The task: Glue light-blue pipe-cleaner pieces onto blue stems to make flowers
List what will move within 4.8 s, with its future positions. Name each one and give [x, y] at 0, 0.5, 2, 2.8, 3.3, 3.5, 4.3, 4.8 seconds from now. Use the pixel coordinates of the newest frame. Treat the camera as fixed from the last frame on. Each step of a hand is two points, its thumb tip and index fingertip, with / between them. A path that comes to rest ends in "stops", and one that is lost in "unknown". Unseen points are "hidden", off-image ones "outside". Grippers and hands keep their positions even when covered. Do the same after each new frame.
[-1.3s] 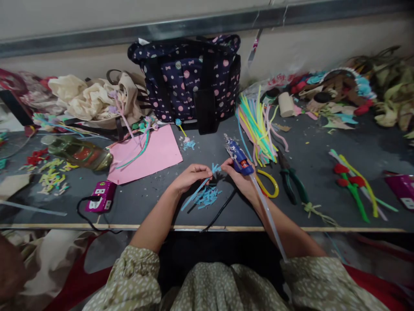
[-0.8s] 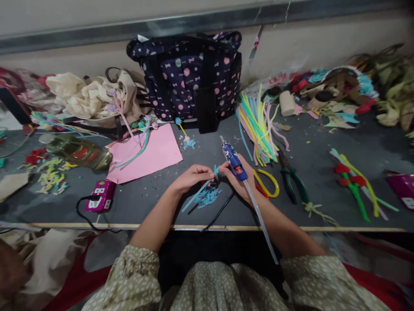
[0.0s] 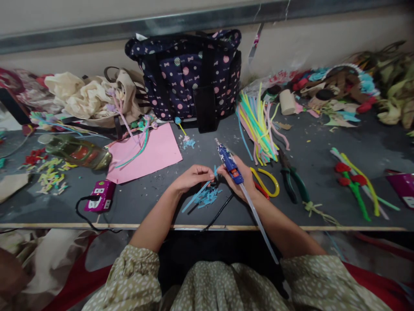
blue hot glue gun: [230, 163] [237, 162] [238, 161] [230, 166] [227, 167] stops
blue pipe-cleaner flower stem: [201, 188] [202, 187] [204, 178] [197, 169] [198, 168] [199, 169] stops
left hand: [216, 176]/[213, 183] [215, 174]/[212, 181] [210, 166]/[208, 172] [200, 157]/[199, 162] [201, 155]/[200, 157] [202, 157]/[201, 159] stops

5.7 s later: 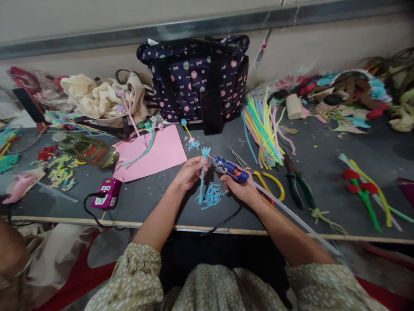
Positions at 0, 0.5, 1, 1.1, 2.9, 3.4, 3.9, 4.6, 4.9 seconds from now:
blue hot glue gun: [231, 170] [231, 170] [229, 171] [230, 171] [226, 167] [216, 172] [220, 170] [227, 166] [241, 160]
blue pipe-cleaner flower stem: [203, 174] [203, 174] [203, 174] [203, 174] [196, 168] [195, 169] [196, 169] [195, 169] [197, 172]
left hand: [208, 160]/[206, 165] [208, 160]/[206, 165] [207, 160]/[206, 165] [207, 160]/[206, 165] [200, 154]/[200, 158] [199, 153]/[198, 158] [199, 154]/[199, 158] [199, 154]/[200, 158] [205, 159]/[203, 163]

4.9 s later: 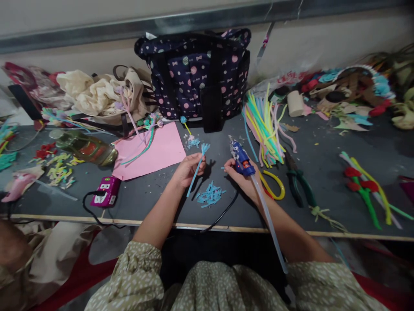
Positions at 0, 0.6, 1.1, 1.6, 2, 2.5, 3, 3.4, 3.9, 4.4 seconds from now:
blue hot glue gun: [241, 158] [246, 160] [243, 163] [241, 164] [239, 165] [249, 163] [245, 161] [241, 161] [236, 163] [231, 168]
blue pipe-cleaner flower stem: [197, 170] [200, 177] [201, 181] [202, 183] [202, 183] [207, 181] [203, 169] [201, 167] stops
left hand: [205, 157]/[203, 161] [215, 169]/[211, 174] [218, 172]/[215, 178] [219, 173]/[216, 179] [219, 173]/[216, 179] [217, 167]/[215, 174] [211, 158]/[208, 162] [208, 157]/[206, 160] [206, 155]/[206, 158] [205, 155]/[204, 158]
right hand: [226, 167]/[231, 165] [229, 164]/[234, 165] [229, 166]/[233, 166] [228, 168]/[232, 168] [227, 168]/[232, 168] [231, 166]/[234, 162] [229, 166]/[233, 163] [227, 167]/[230, 163] [224, 170]/[226, 166] [221, 175]/[226, 174]

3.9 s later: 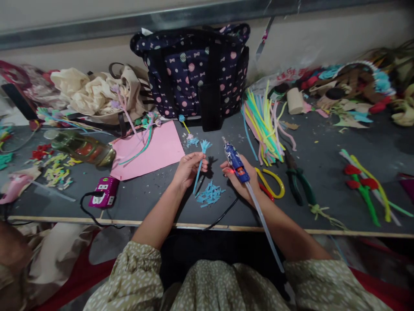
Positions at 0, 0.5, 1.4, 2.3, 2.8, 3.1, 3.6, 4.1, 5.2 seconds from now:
blue hot glue gun: [235, 162] [230, 167] [231, 168] [229, 169] [229, 170] [228, 170] [227, 171] [232, 165] [228, 164]
blue pipe-cleaner flower stem: [199, 168] [199, 166] [200, 167] [200, 167] [200, 167] [200, 167] [201, 167] [193, 165] [188, 163]
left hand: [205, 154]/[205, 157] [204, 154]/[203, 157] [206, 155]/[205, 159] [206, 155]/[206, 159] [206, 155]/[206, 158] [206, 155]/[206, 159] [206, 155]/[205, 158] [198, 151]/[197, 154] [190, 147]/[189, 152]
right hand: [223, 170]/[226, 165] [220, 175]/[225, 174] [219, 176]/[226, 175] [218, 176]/[228, 176] [218, 177]/[227, 176] [217, 178]/[226, 176] [216, 178]/[224, 176] [222, 172]/[226, 171] [220, 175]/[223, 172]

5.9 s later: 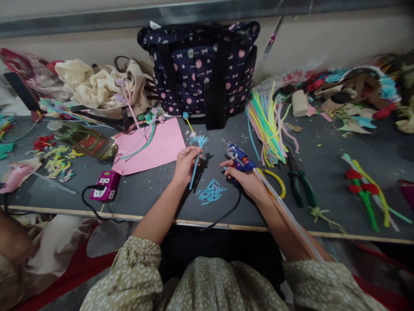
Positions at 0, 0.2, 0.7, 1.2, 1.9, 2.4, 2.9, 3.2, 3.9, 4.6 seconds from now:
blue hot glue gun: [240, 158] [245, 156] [251, 155] [249, 156] [246, 157] [249, 156] [253, 156] [247, 157] [245, 158] [252, 157]
blue pipe-cleaner flower stem: [196, 162] [197, 165] [204, 174] [206, 177] [206, 177] [207, 175] [205, 171] [206, 174] [207, 175] [210, 172]
small light-blue pipe-cleaner piece: [224, 173] [225, 175] [227, 165] [226, 164] hidden hidden hidden hidden hidden hidden
left hand: [202, 148]/[201, 151] [205, 151]/[203, 154] [216, 164]/[214, 167] [218, 169]/[217, 172] [220, 170]/[218, 173] [220, 167]/[217, 171] [215, 160]/[213, 164] [217, 166]/[216, 168] stops
right hand: [226, 167]/[223, 166] [227, 163]/[228, 162] [232, 161]/[236, 162] [231, 162]/[235, 163] [229, 164]/[234, 164] [230, 163]/[235, 162] [233, 161]/[238, 162] [230, 164]/[235, 162] [230, 164]/[236, 164] [233, 161]/[238, 161]

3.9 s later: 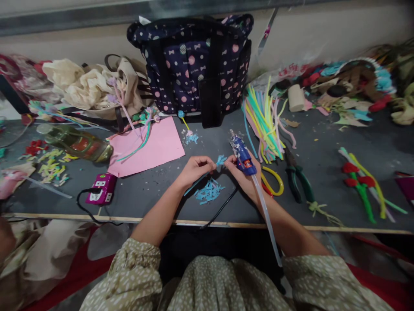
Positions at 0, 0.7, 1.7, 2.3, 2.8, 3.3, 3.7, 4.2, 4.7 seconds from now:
blue hot glue gun: [242, 155] [249, 154] [233, 162] [232, 164] [232, 165] [231, 166] stops
blue pipe-cleaner flower stem: [204, 175] [207, 171] [199, 164] stops
left hand: [216, 166]/[215, 170] [217, 163]/[215, 167] [204, 152]/[202, 154] [206, 153]/[206, 156] stops
right hand: [227, 162]/[233, 162] [230, 160]/[235, 159] [223, 170]/[224, 168] unknown

